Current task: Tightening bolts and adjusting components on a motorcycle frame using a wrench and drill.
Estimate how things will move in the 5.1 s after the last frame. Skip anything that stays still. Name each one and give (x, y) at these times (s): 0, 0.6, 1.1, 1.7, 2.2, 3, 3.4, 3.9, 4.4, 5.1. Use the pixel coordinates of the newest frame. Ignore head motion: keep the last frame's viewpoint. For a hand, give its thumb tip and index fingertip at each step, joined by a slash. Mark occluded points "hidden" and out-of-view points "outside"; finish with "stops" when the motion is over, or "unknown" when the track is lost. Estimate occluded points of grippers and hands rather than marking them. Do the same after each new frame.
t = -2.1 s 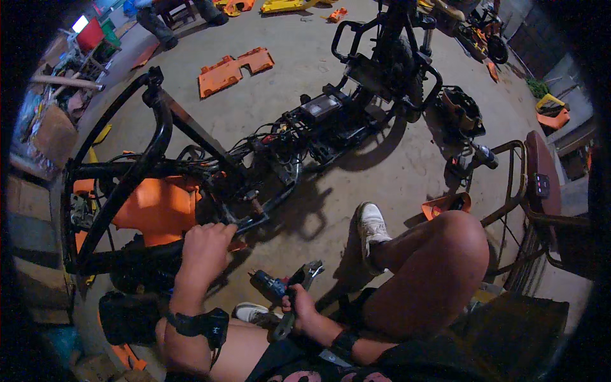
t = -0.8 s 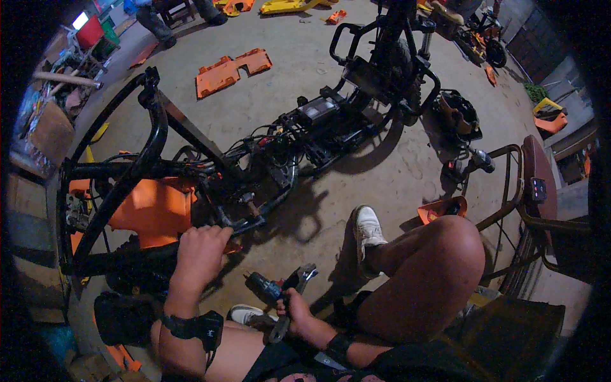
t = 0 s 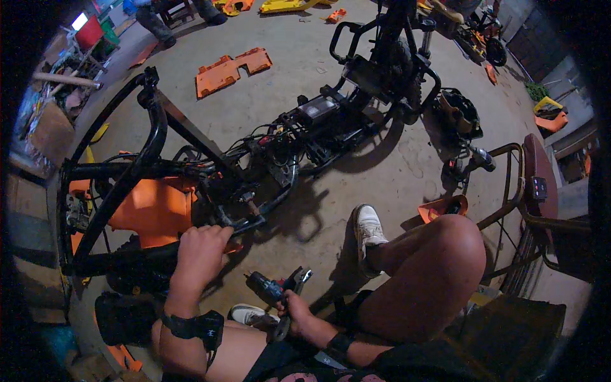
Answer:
large adjustable wrench: (290, 303) (291, 300) (291, 300) (289, 297) (282, 292) (280, 287) (280, 292) (292, 292) (287, 284) (282, 272)
left hand: (217, 249)/(226, 233) (217, 244)/(227, 230) (217, 244)/(228, 230) (220, 242)/(229, 229) (214, 245)/(221, 231) (209, 227)/(205, 215) (212, 222)/(207, 214) (229, 224)/(223, 209) (230, 227)/(228, 216) (232, 225)/(231, 214)
right hand: (284, 292)/(280, 298) (282, 292)/(283, 295) (282, 291)/(281, 295) (281, 288)/(278, 298) (272, 288)/(266, 292) (267, 288)/(262, 291) (271, 292)/(263, 296) (286, 296)/(280, 296) (282, 291)/(278, 288) (280, 298)/(279, 285)

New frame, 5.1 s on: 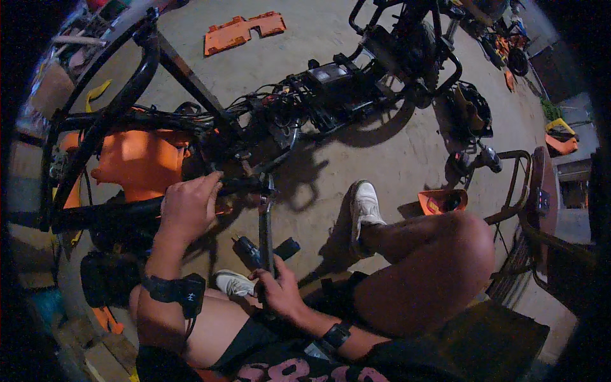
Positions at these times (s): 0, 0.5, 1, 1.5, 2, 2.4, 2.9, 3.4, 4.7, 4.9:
large adjustable wrench: (266, 244) (257, 254) (259, 261) (259, 260) (264, 253) (276, 248) (280, 244) (280, 244) (273, 254) (276, 253)
left hand: (217, 187)/(218, 176) (211, 187)/(211, 174) (209, 185)/(211, 172) (209, 183)/(210, 174) (209, 186)/(207, 177) (215, 189)/(208, 177) (220, 196)/(205, 180) (219, 195)/(202, 195) (225, 183)/(206, 184) (230, 180)/(204, 185)
right hand: (261, 271)/(261, 257) (254, 284)/(254, 269) (255, 292)/(254, 274) (257, 293)/(256, 274) (267, 290)/(269, 265) (283, 282)/(283, 261) (289, 279)/(286, 259) (290, 278)/(288, 259) (274, 282)/(275, 283) (275, 281)/(277, 281)

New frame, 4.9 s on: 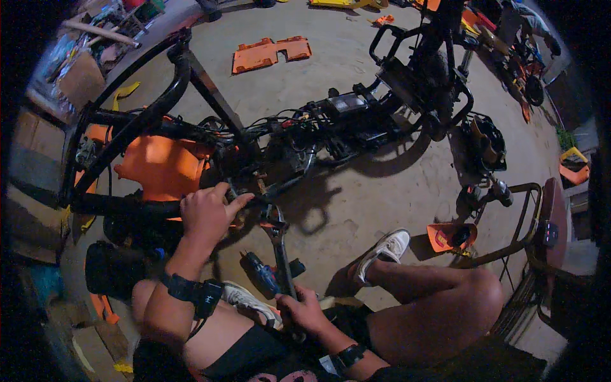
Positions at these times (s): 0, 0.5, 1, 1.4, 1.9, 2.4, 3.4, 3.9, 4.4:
large adjustable wrench: (284, 269) (306, 279) (306, 276) (311, 282) (309, 281) (336, 259) (316, 287) (282, 269) (283, 262)
right hand: (279, 295)/(281, 296) (298, 277)/(297, 281) (299, 276)/(298, 282) (303, 279)/(301, 284) (300, 279)/(298, 284) (322, 266)/(323, 268) (299, 287)/(300, 289) (274, 286)/(278, 278) (276, 274)/(278, 272)

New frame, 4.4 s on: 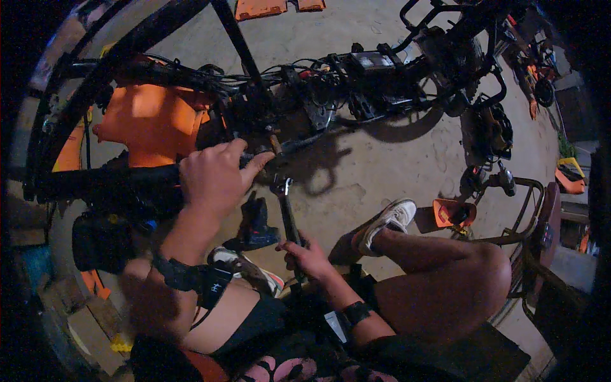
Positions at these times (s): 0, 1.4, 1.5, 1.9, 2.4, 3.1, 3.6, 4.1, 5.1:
large adjustable wrench: (291, 229) (267, 250) (271, 241) (277, 235) (294, 246) (292, 246) (296, 246) (290, 247) (296, 277)
left hand: (267, 156)/(236, 156) (261, 160)/(237, 162) (263, 160)/(238, 161) (266, 159)/(240, 165) (272, 157)/(247, 162) (268, 152)/(241, 155) (267, 156)/(244, 152) (265, 154)/(239, 157) (298, 255)/(302, 265)
right hand: (284, 242)/(284, 240) (267, 267)/(272, 256) (269, 260)/(273, 245) (273, 252)/(276, 232) (290, 261)/(292, 252) (293, 264)/(295, 254) (292, 265)/(293, 252) (289, 265)/(291, 252) (296, 311)/(297, 289)

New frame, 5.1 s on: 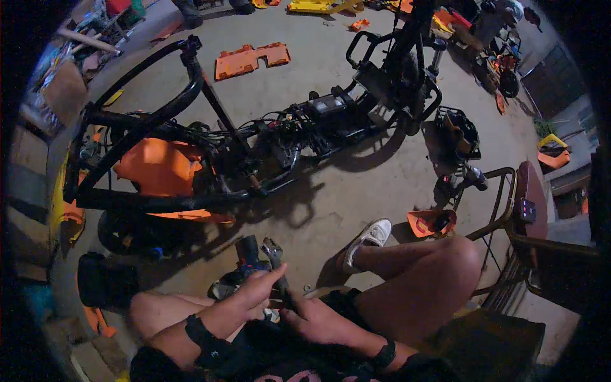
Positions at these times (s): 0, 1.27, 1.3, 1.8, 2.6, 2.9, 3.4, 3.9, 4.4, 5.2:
large adjustable wrench: (283, 284) (285, 308) (285, 308) (282, 299) (276, 291) (279, 287) (278, 281) (283, 272) (279, 259) (275, 264)
left hand: (282, 265)/(287, 275) (294, 301)/(295, 303) (293, 300)/(295, 302) (288, 288)/(290, 289) (284, 284)/(285, 279) (287, 279)/(286, 273) (284, 279)/(285, 271) (292, 267)/(294, 259) (293, 264)/(290, 250) (286, 271)/(286, 249)
right hand: (284, 312)/(285, 295) (324, 280)/(316, 261) (324, 282)/(317, 264) (379, 256)/(360, 236) (300, 334)/(295, 322) (311, 326)/(307, 315) (315, 322)/(312, 311) (318, 299)/(317, 290) (315, 292)/(308, 272) (308, 267)/(285, 239)

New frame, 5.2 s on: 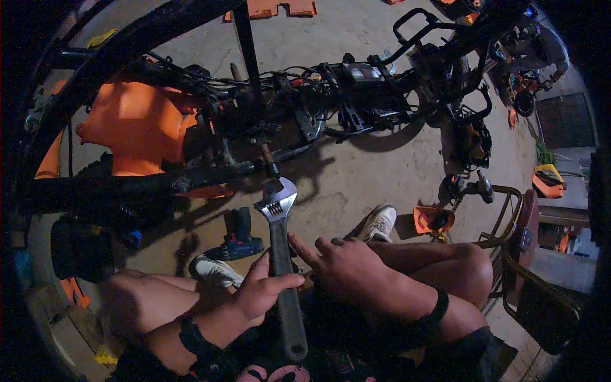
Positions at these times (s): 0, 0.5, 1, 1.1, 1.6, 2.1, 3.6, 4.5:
large adjustable wrench: (284, 266) (283, 261) (280, 261) (280, 260) (281, 261) (284, 263) (296, 241) (317, 282)
left hand: (299, 279)/(295, 246) (299, 278)/(294, 246) (299, 277)/(291, 246) (298, 276)/(291, 246) (298, 276)/(291, 246) (302, 270)/(296, 246) (301, 244)/(289, 238) (280, 187)/(270, 180)
right hand: (321, 272)/(298, 237) (323, 272)/(298, 237) (321, 268)/(295, 236) (322, 267)/(295, 235) (324, 268)/(296, 236) (324, 266)/(296, 235) (292, 281)/(300, 263) (307, 310)/(312, 297)

